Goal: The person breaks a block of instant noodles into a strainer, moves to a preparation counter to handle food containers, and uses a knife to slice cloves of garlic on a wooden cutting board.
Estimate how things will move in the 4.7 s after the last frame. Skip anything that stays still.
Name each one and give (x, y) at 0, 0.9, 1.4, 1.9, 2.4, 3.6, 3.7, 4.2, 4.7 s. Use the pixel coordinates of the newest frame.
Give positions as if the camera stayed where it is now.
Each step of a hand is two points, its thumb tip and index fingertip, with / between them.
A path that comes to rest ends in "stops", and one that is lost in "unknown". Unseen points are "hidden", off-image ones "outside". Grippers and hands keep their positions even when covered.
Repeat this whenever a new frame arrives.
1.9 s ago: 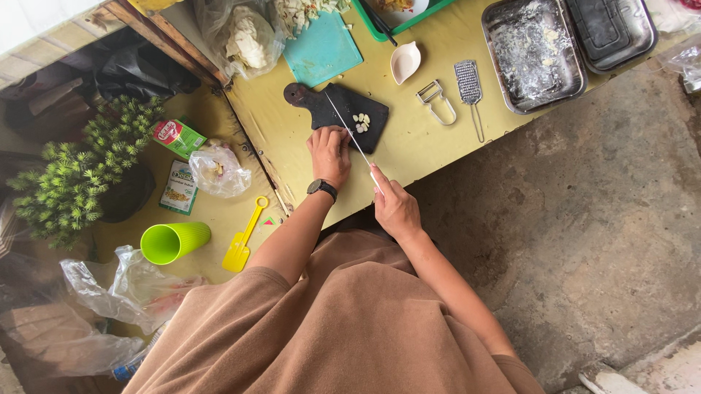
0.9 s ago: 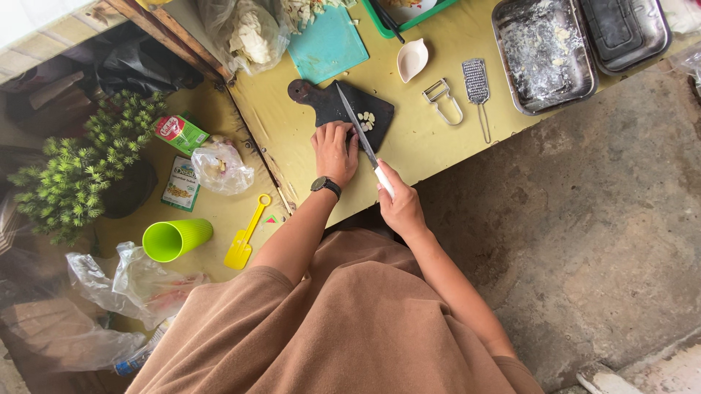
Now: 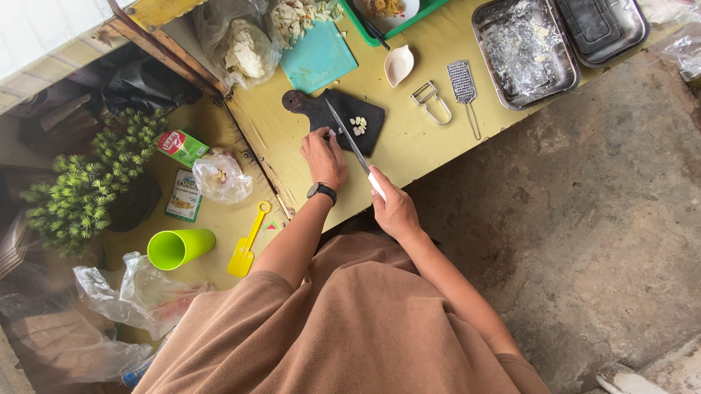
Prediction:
garlic clove: (338, 131) (338, 136) (346, 137) stops
left hand: (334, 138)/(328, 130) (343, 138)/(339, 133) (349, 141)/(345, 134) (349, 140)/(348, 133) (350, 140)/(348, 135) (353, 145)/(350, 136) stops

